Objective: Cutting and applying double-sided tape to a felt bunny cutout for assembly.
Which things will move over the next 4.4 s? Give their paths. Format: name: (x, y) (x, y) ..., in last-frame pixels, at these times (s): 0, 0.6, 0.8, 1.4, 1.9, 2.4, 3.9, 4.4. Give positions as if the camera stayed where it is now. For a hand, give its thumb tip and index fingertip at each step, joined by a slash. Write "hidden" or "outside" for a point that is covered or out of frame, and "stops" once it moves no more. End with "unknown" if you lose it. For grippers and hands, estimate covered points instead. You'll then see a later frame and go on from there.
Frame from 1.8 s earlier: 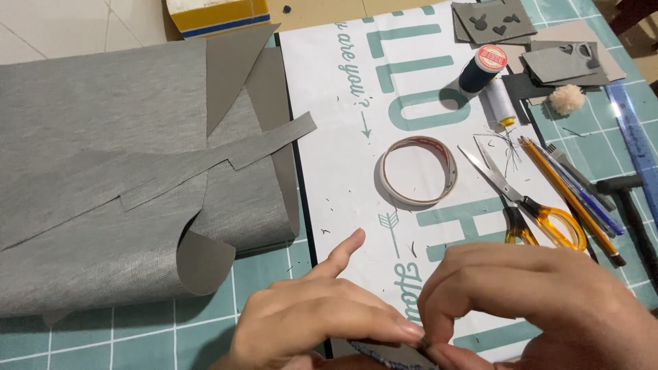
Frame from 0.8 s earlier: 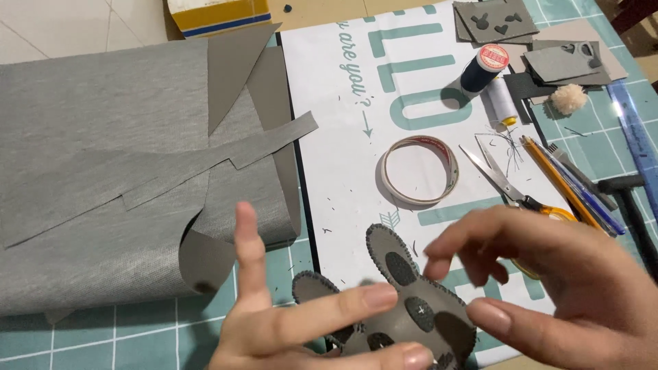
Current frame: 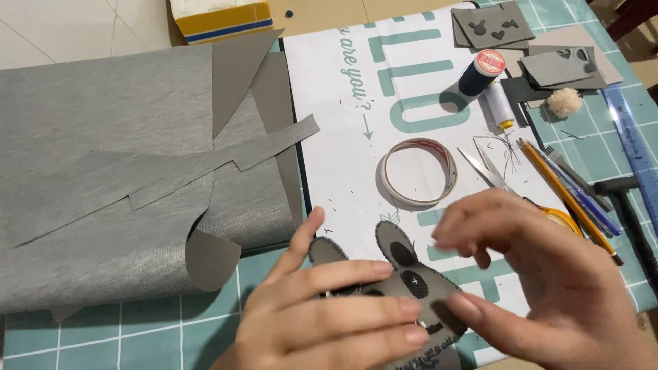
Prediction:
gray felt bunny head: (399, 311) (442, 360) (445, 366) (422, 354) (409, 303) (385, 255) (380, 249) (386, 245)
left hand: (383, 347)/(420, 333) outside/(424, 341) (407, 367)/(432, 351) (413, 367)/(422, 323) (395, 295)/(336, 244) (411, 313)/(381, 222) (362, 256)/(364, 227) (362, 249)/(362, 244)
right hand: (453, 302)/(440, 252) (447, 326)/(454, 331) (442, 329)/(454, 340) (460, 350)/(443, 336) (424, 297)/(422, 287) (408, 257)/(408, 249) (393, 250)/(394, 237) (386, 255)/(391, 234)

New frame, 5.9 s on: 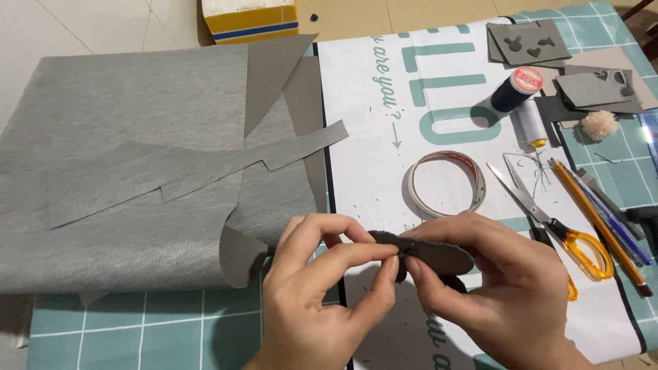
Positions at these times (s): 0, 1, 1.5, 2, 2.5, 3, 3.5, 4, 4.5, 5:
gray felt bunny head: (417, 255) (413, 248) (421, 244) (430, 269) (427, 269) (425, 271) (430, 272) (426, 269) (405, 273) (417, 277)
left hand: (390, 253)/(391, 252) (374, 245)/(373, 242) (384, 245)/(383, 200) (410, 270)/(417, 247) (411, 271)/(419, 249) (412, 276)/(420, 249) (412, 279)/(418, 253) (410, 274)/(415, 252) (396, 260)/(395, 266) (405, 276)/(392, 280)
right hand: (410, 260)/(413, 239) (414, 254)/(416, 235) (436, 240)/(431, 219) (445, 264)/(433, 242) (436, 253)/(433, 242) (459, 263)/(449, 249) (454, 268)/(460, 261) (439, 255)/(454, 241) (418, 265)/(415, 247) (410, 270)/(398, 246)

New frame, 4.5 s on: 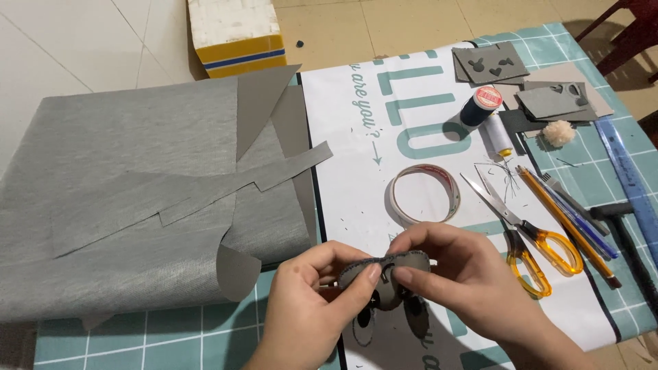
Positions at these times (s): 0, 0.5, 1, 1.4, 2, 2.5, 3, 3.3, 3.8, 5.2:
gray felt bunny head: (386, 280) (397, 283) (399, 268) (393, 268) (382, 249) (388, 256) (371, 249) (374, 251) (374, 246) (363, 230)
left hand: (376, 268)/(376, 274) (386, 282)/(375, 287) (373, 255)/(373, 277) (383, 275)/(354, 288) (379, 266)/(378, 253) (378, 260)/(389, 254) (370, 264)/(365, 243) (372, 266)/(358, 253) (370, 264)/(367, 246) (364, 251)/(361, 231)
right hand: (397, 272)/(394, 256) (390, 277)/(379, 256) (407, 257)/(407, 234) (400, 257)/(396, 236) (403, 248)/(397, 233) (409, 251)/(402, 240) (414, 265)/(436, 242) (391, 273)/(408, 262) (394, 263)/(396, 257) (396, 225)/(391, 228)

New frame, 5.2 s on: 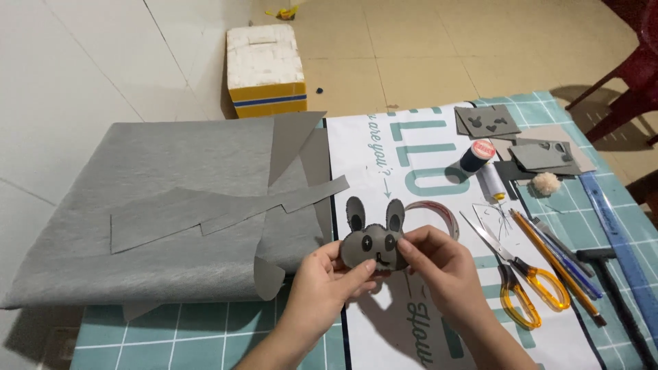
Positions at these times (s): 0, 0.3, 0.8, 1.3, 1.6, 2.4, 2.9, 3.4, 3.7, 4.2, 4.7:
gray felt bunny head: (374, 249) (374, 249) (378, 252) (388, 254) (384, 253) (377, 255) (372, 249) (374, 249) (393, 252) (378, 243) (380, 238)
left hand: (375, 265)/(373, 250) (372, 261)/(371, 253) (375, 263)/(376, 253) (383, 265)/(388, 258) (380, 261)/(386, 254) (368, 251)/(366, 252) (353, 237)/(366, 247) (352, 239)/(368, 246) (371, 259)/(372, 248) (354, 241)/(359, 237) (360, 249)/(352, 231)
right hand: (402, 246)/(398, 249) (400, 250)/(400, 255) (386, 268)/(399, 262) (394, 256)/(394, 256) (395, 262)/(391, 251) (395, 263)/(383, 253) (390, 265)/(388, 237) (400, 252)/(390, 239) (415, 241)/(408, 228) (406, 251)/(409, 246) (393, 267)/(414, 230)

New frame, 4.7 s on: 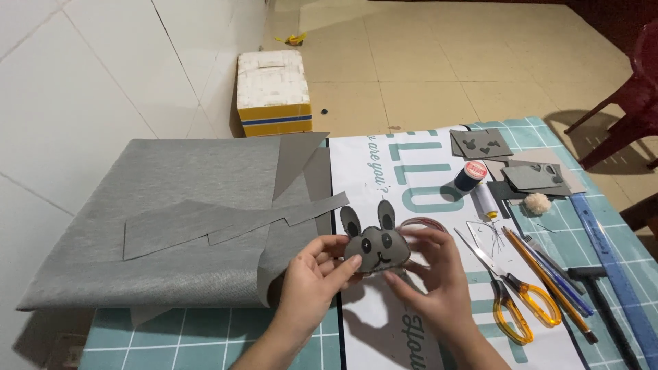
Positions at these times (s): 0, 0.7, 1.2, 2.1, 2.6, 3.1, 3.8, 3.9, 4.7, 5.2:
gray felt bunny head: (376, 249) (386, 256) (387, 260) (389, 258) (391, 260) (386, 256) (372, 253) (373, 253) (373, 259) (366, 272)
left hand: (358, 259)/(351, 242) (368, 267)/(361, 251) (372, 271)/(363, 253) (380, 279)/(372, 259) (381, 282)/(373, 261) (371, 270)/(369, 254) (368, 267)/(358, 242) (365, 261)/(358, 240) (356, 252)/(361, 249) (349, 246)/(351, 264)
right hand: (388, 276)/(408, 241) (393, 275)/(403, 268) (397, 273)/(401, 270) (396, 268)/(399, 267) (398, 268)/(403, 267) (403, 270)/(404, 267) (402, 266)/(412, 248) (400, 264)/(402, 236) (402, 261)/(393, 257) (392, 276)/(392, 263)

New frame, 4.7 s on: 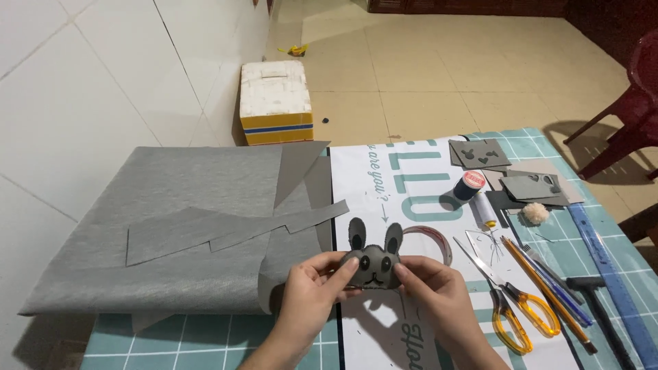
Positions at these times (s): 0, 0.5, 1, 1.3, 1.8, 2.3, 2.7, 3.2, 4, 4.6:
gray felt bunny head: (371, 267) (364, 280) (367, 272) (368, 265) (370, 267) (378, 264) (394, 270) (390, 268) (388, 298) (388, 298)
left hand: (354, 260)/(360, 257) (347, 254)/(349, 272) (348, 257)/(353, 258) (344, 256)/(353, 253) (346, 264)/(347, 253) (363, 280)/(361, 261) (369, 300)/(386, 291) (371, 283)/(374, 264) (377, 295)/(381, 277) (272, 204)/(271, 201)
right hand: (400, 270)/(392, 265) (390, 284)/(390, 272) (390, 275)/(386, 270) (395, 268)/(390, 262) (452, 270)/(450, 260) (433, 288)/(428, 267) (439, 281)/(435, 269) (444, 282)/(438, 263) (509, 258)/(505, 248) (512, 325)/(536, 314)

